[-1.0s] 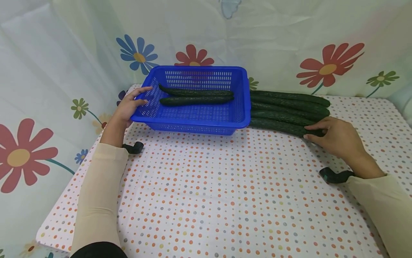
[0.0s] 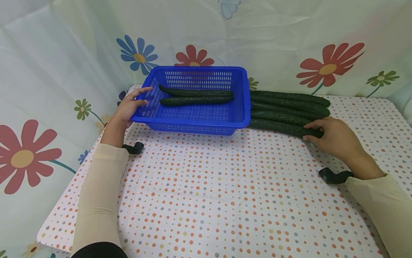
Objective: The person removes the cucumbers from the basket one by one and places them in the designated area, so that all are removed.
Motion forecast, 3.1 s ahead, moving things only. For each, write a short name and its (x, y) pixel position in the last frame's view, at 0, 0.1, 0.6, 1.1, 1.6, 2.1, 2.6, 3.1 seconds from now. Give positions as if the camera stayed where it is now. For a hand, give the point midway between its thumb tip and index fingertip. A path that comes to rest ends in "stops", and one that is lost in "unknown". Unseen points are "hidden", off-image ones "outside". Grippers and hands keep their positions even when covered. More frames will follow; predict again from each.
right hand: (315, 134) (315, 134) (309, 132) (300, 137) (294, 141) (285, 137) (271, 98) unknown

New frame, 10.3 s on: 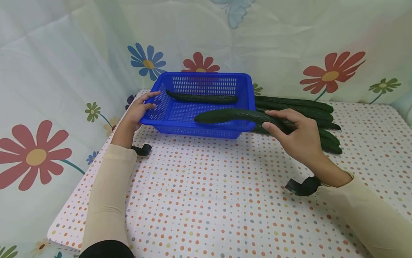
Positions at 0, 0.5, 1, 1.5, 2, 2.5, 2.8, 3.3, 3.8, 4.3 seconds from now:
dark green cucumber: (245, 115) (256, 130) (281, 134) (292, 129) (289, 135) (287, 140) stops
right hand: (275, 119) (285, 134) (306, 134) (318, 129) (316, 141) (313, 146) (312, 146) (311, 147) (311, 145) (309, 144)

